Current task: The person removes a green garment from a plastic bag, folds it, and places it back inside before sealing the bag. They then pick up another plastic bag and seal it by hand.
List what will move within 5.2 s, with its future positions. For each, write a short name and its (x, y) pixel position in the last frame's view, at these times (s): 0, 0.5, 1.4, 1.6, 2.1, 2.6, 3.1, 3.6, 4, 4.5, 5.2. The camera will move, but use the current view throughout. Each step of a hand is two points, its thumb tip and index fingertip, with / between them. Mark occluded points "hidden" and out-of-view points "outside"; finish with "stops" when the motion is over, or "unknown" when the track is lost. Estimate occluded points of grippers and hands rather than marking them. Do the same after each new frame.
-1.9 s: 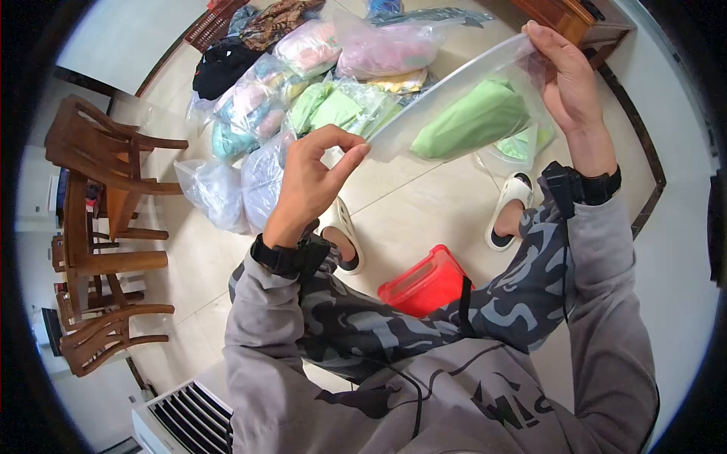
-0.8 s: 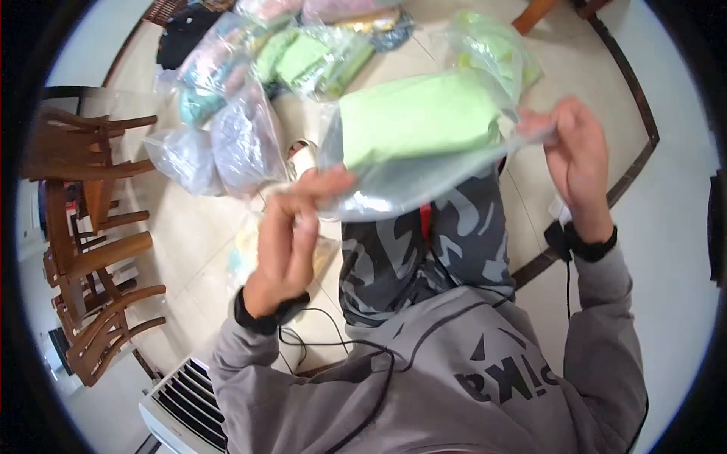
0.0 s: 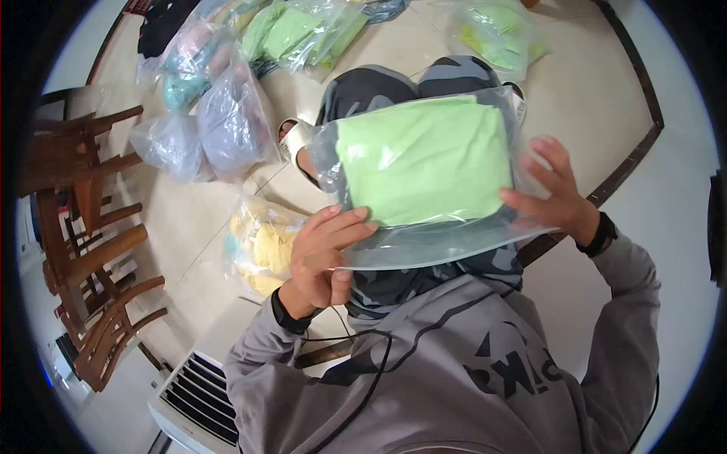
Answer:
clear zip bag with folded light green garment: (420, 170) (422, 170) (424, 152) (426, 153) (409, 156) (427, 126) outside outside (392, 9) (415, 6) (414, 13)
left hand: (352, 263)/(344, 258) (388, 253)/(407, 228) (344, 123)/(358, 154) (350, 122)/(355, 155) (379, 164)/(335, 85) (393, 150)/(402, 95) outside outside (390, 31)/(386, 36) (414, 21)/(420, 18) (421, 43)/(413, 37)
right hand: (507, 219)/(501, 192) (519, 229)/(485, 197) (498, 91)/(482, 130) (491, 108)/(493, 110) (434, 198)/(395, 140) (459, 126)/(438, 82) unknown

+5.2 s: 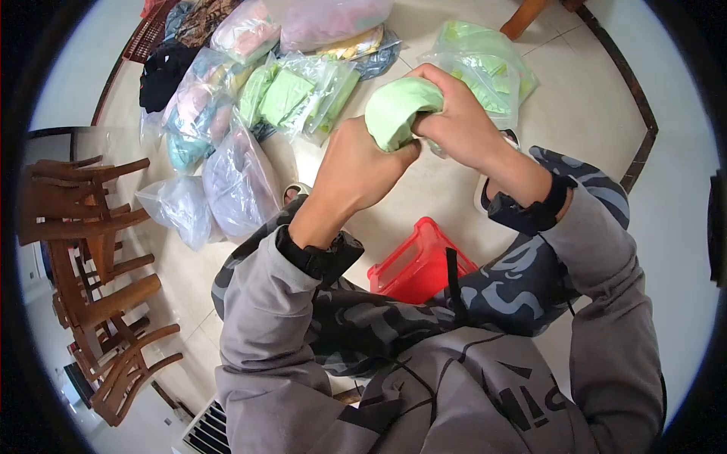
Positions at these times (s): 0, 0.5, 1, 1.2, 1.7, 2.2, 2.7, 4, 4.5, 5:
clear zip bag with folded light green garment: (400, 110) (396, 119) (390, 113) (387, 107) (401, 162) (402, 122) (389, 177) (385, 151) (400, 168) (407, 155)
left hand: (409, 146)/(401, 134) (404, 148)/(405, 138) (395, 141)/(408, 132) (396, 141)/(396, 124) (356, 149)/(343, 111) (308, 128)/(349, 107) (356, 154)/(364, 148) (346, 149)/(352, 144) (380, 173)/(376, 150) (378, 164)/(368, 150)
right hand: (413, 122)/(402, 90) (412, 129)/(388, 96) (402, 118)/(392, 99) (403, 114)/(385, 72) (426, 192)/(418, 156) (426, 144)/(412, 121) (410, 179)/(425, 173) (437, 140)/(426, 124) (415, 176)/(400, 164) (401, 177)/(398, 149)

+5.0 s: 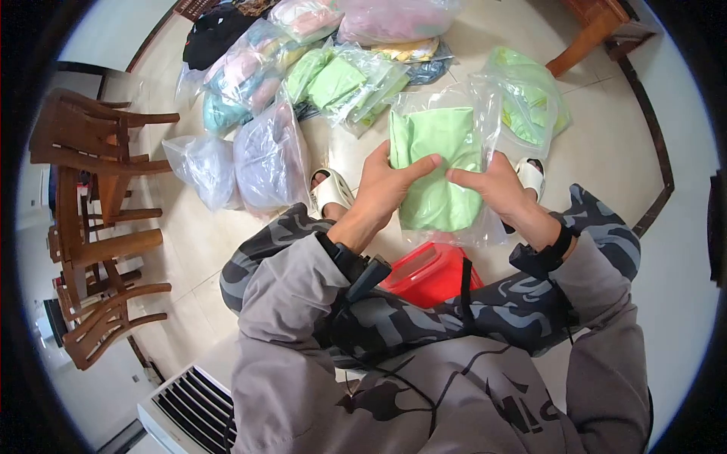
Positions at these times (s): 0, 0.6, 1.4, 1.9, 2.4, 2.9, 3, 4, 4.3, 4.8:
clear zip bag with folded light green garment: (440, 165) (448, 166) (377, 105) (337, 77) stops
clear zip bag with thin green garment: (526, 104) (526, 104) (526, 104) (526, 104) (526, 104) (521, 105) (521, 108) (505, 152) (408, 223) (391, 161)
left hand: (435, 157)/(424, 144) (412, 149)/(416, 149) (448, 175)/(454, 165) (408, 146)/(402, 113) (446, 167)/(445, 148) (429, 184)/(428, 185) (430, 183)/(429, 184) (436, 176)/(446, 188) (408, 159)/(423, 197) (444, 190)/(449, 201)
right hand: (450, 175)/(449, 150) (450, 175)/(436, 161) (440, 189)/(440, 176) (406, 115)/(409, 114) (515, 138)/(513, 138) (526, 135)/(527, 136) (526, 135)/(527, 136) (514, 116)/(517, 129) (467, 235)/(462, 220) (445, 210)/(461, 195)

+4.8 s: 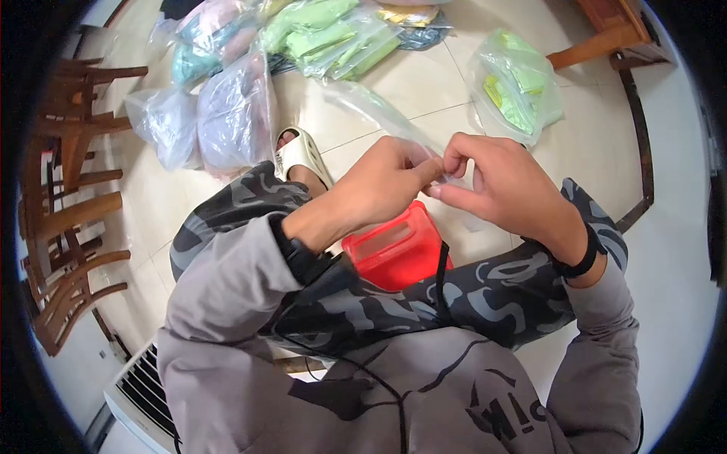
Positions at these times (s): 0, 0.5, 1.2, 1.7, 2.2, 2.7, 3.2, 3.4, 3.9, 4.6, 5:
clear zip bag with thin green garment: (392, 123) (441, 130) (454, 158) (474, 91) (479, 163) (456, 122) (478, 127) (466, 129) (460, 150) (463, 116) (466, 128)
left hand: (440, 166)/(442, 179) (450, 156)/(436, 171) (453, 223)/(438, 224) (469, 145)/(452, 164) (448, 146)/(441, 159) (447, 132)/(427, 147) (448, 121)/(449, 106) (438, 120)/(442, 102) (436, 117)/(431, 104) (439, 94)/(439, 90) (429, 97)/(421, 87)
right hand: (443, 192)/(462, 175) (473, 140)/(483, 130) (456, 157)/(466, 176) (466, 138)/(492, 155) (458, 179)/(481, 191) (464, 145)/(461, 134) (468, 134)/(473, 133) (463, 141)/(470, 134) (458, 131)/(468, 124) (457, 112)/(455, 96) (457, 103)/(458, 99)

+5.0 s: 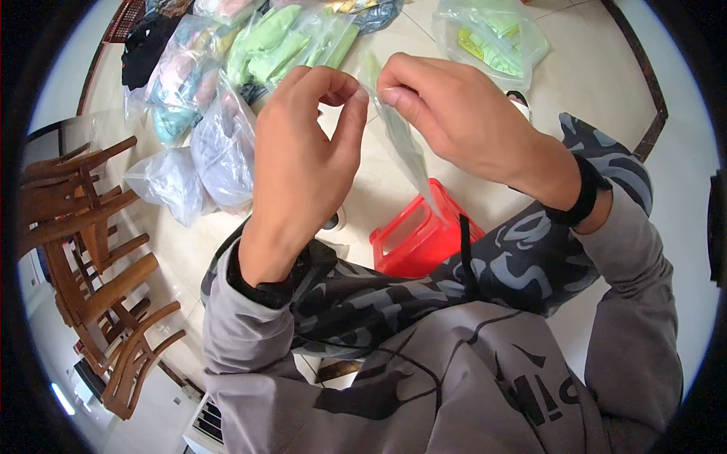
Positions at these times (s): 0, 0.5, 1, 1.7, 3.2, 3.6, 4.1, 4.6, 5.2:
clear zip bag with thin green garment: (395, 131) (391, 142) (403, 143) (397, 110) (389, 127) (426, 140) (403, 105) (385, 90) (382, 49)
left hand: (361, 103)/(350, 95) (378, 111)/(359, 105) (367, 94)/(362, 71) (386, 99)/(379, 100) (384, 88)/(395, 98) (400, 103)/(416, 116) (395, 106)/(402, 90) (379, 77)/(392, 74) (379, 49)/(387, 55)
right hand: (389, 98)/(393, 90) (397, 115)/(398, 104) (398, 98)/(406, 97) (403, 96)/(408, 94) (409, 80)/(411, 101) (433, 83)/(445, 113) (415, 76)/(418, 104) (404, 56)/(401, 84) (402, 54)/(400, 76)

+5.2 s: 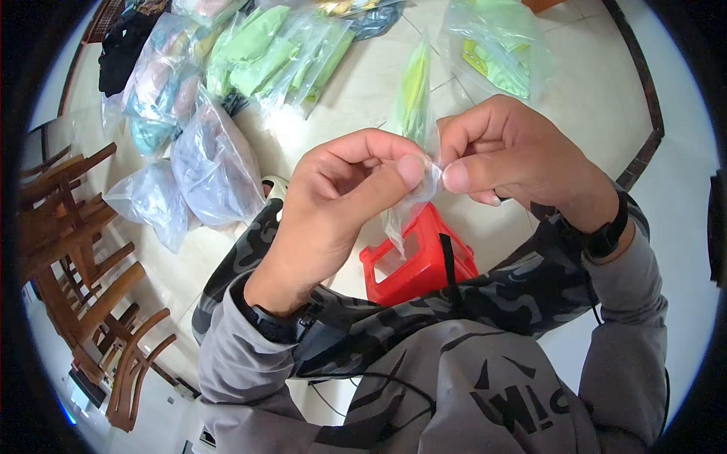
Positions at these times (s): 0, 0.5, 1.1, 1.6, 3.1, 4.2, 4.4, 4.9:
clear zip bag with thin green garment: (413, 153) (427, 188) (436, 193) (425, 191) (411, 202) (419, 199) (418, 205) (425, 193)
left hand: (413, 163)/(418, 160) (424, 204)/(436, 185) (427, 199)/(453, 180) (431, 198)/(441, 178) (411, 177)/(428, 146) (413, 180)/(424, 180) (420, 176)/(427, 176) (420, 173)/(427, 173)
right hand: (442, 174)/(429, 187) (465, 182)/(441, 199) (465, 160)/(454, 189) (443, 150)/(432, 181) (461, 134)/(439, 161) (446, 154)/(433, 183) stops

